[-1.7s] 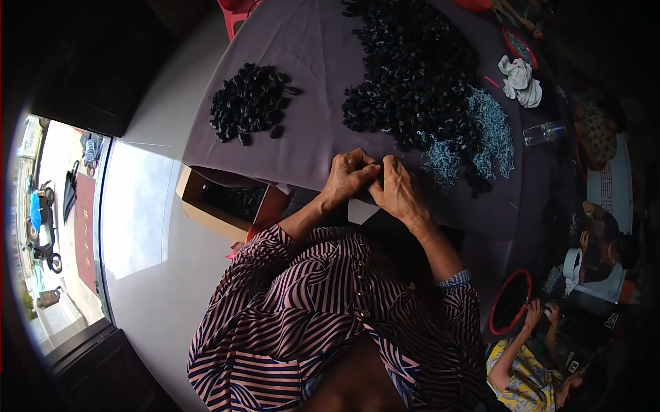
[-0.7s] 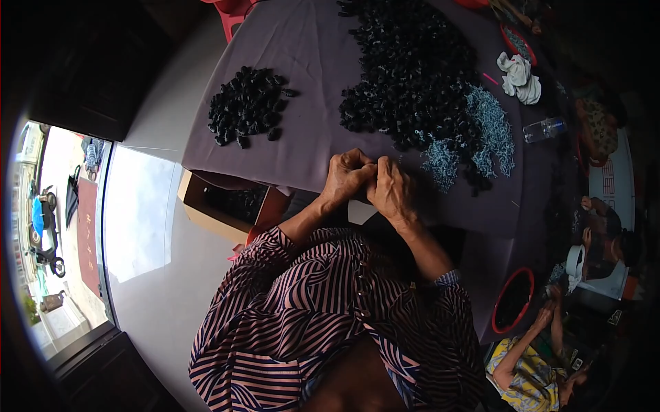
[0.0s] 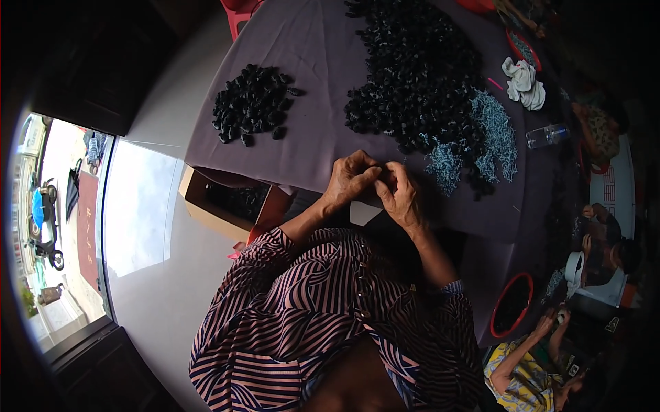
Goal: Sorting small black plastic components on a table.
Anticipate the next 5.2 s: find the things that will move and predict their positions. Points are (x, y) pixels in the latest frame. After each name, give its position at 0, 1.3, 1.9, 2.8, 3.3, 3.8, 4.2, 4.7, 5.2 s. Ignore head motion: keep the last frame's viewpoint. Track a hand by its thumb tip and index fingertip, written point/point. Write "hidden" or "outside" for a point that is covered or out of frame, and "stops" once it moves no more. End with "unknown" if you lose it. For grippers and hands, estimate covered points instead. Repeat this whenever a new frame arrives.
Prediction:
small black plastic clip half: hidden hidden (343, 128) hidden hidden (362, 160) (364, 178) (362, 183) (366, 184)
left hand: (385, 179)/(383, 178) (338, 143)/(343, 131) (347, 139)/(351, 135) (363, 159)/(361, 151) (373, 172)/(374, 162) (369, 174)/(370, 170) (366, 190)/(373, 185) (363, 195)/(371, 192) (371, 197)/(374, 192)
right hand: (385, 192)/(396, 177) (402, 169)/(405, 164) (411, 169)/(412, 161) (411, 172)/(413, 168) (420, 190)/(422, 187) (415, 185)/(418, 183) (397, 192)/(398, 186) (388, 199)/(386, 191) (392, 199)/(390, 194)

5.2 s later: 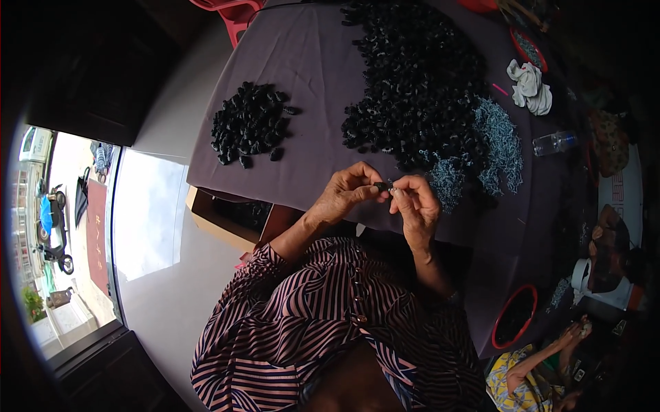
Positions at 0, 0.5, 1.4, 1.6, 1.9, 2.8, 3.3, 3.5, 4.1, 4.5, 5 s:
left hand: (385, 200)/(388, 195) (390, 203)/(388, 193) (387, 213)/(389, 210) (388, 214)/(389, 211) (382, 206)/(383, 205) (382, 199)/(384, 198) (379, 196)/(382, 194) (379, 197)/(382, 195) (381, 200)/(384, 197) (383, 201)/(385, 198) (384, 205)/(385, 204)
right hand: (405, 202)/(403, 196) (404, 201)/(403, 196) (401, 207)/(399, 202) (399, 207)/(398, 203) (396, 207)/(390, 199) (388, 152)/(389, 151) (403, 186)/(399, 183) (394, 192)/(391, 190) (395, 196)/(392, 193) (395, 197)/(392, 197) (396, 200)/(399, 210)

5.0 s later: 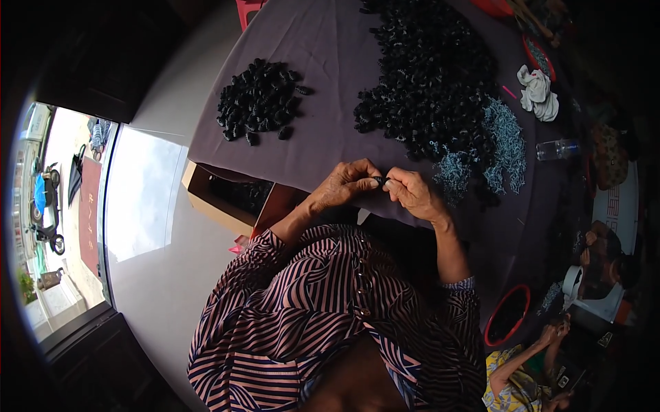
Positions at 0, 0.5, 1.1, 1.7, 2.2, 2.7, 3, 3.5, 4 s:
small black plastic clip half: (377, 180) (377, 181) (380, 175) (380, 170) (380, 170) (377, 165) (385, 170) (379, 167) hidden
left hand: (383, 192)/(384, 191) (384, 194)/(385, 191) (389, 191)/(386, 190) (386, 187)/(382, 185) (387, 183)/(384, 184) (386, 178)/(383, 181) (388, 184)/(385, 183) (384, 183)/(380, 183) (307, 127)/(308, 117)
right hand: (395, 188)/(397, 198) (394, 192)/(400, 195) (397, 192)/(401, 189) (397, 188)/(399, 185) (390, 186)/(395, 183) (387, 186)/(391, 180) (385, 195)/(398, 173) (405, 177)/(406, 170) (409, 174)/(413, 172)

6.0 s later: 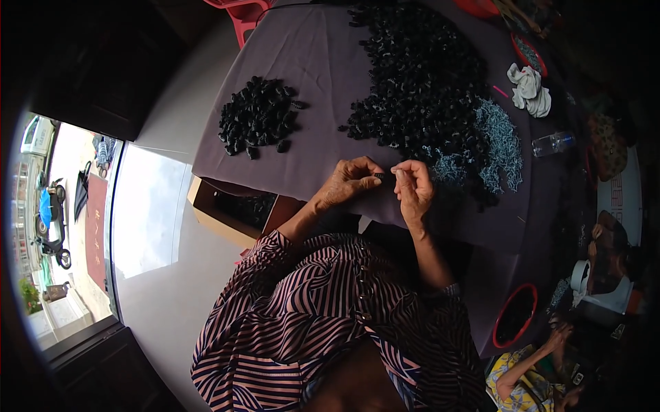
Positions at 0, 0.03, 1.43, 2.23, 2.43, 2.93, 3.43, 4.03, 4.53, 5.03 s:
small black plastic clip half: (378, 176) (379, 177) hidden (389, 189) (388, 187) (385, 182) (378, 174) (382, 180) stops
small black plastic clip half: hidden hidden hidden hidden hidden (404, 164) (397, 175) (405, 181) (406, 176) (400, 181)
left hand: (385, 189)/(387, 185) (385, 191)/(387, 186) (394, 202)/(393, 195) (397, 207)/(399, 199) (400, 203)/(405, 194) (390, 193)/(392, 186) (384, 186)/(386, 181) (386, 192)/(389, 186) stops
right hand: (407, 182)/(406, 178) (404, 182)/(403, 178) (400, 198)/(393, 195) (375, 144)/(376, 139) (387, 142)/(388, 140) (414, 171)/(408, 167) (407, 187)/(405, 180) (417, 193)/(412, 186) (418, 187)/(413, 182) (412, 191)/(408, 186)

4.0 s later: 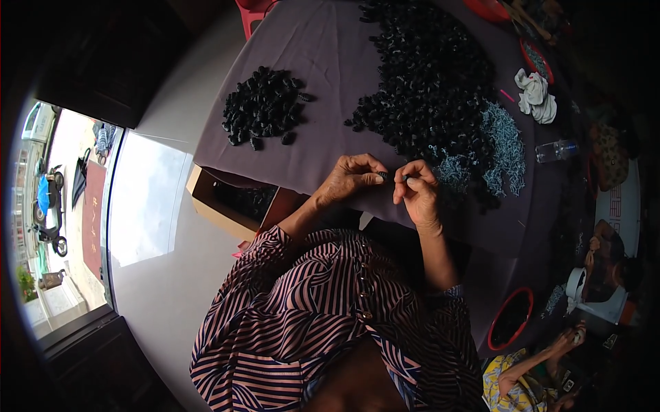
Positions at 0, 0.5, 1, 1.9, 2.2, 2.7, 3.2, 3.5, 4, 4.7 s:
small black plastic clip half: (406, 178) (408, 173) (402, 177) (394, 180) (394, 182) (388, 178) (391, 178) stops
right hand: (418, 190)/(413, 183) (419, 184)/(414, 179) (413, 189)/(409, 183) (405, 187)/(402, 185) (406, 188)/(402, 184) (401, 190)/(397, 186) (401, 190)/(401, 184) (403, 188)/(402, 181) stops

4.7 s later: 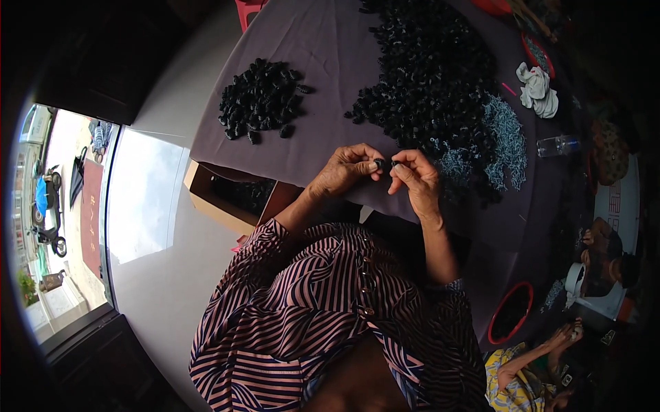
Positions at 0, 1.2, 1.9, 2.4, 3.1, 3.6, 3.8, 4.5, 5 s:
left hand: (384, 173)/(388, 171) (388, 178)/(390, 174) (390, 183)/(392, 180) (391, 186)/(394, 185) (390, 182)/(390, 181) (391, 183)/(388, 182) (390, 183)/(387, 182) (389, 175)/(388, 175) (388, 178)/(384, 176)
right hand: (406, 174)/(403, 168) (405, 177)/(402, 170) (403, 179)/(400, 180) (403, 185)/(400, 191) (400, 180)/(405, 183) (396, 186)/(401, 182) (396, 189)/(402, 185) (402, 183)/(404, 176) (382, 188)/(399, 181)

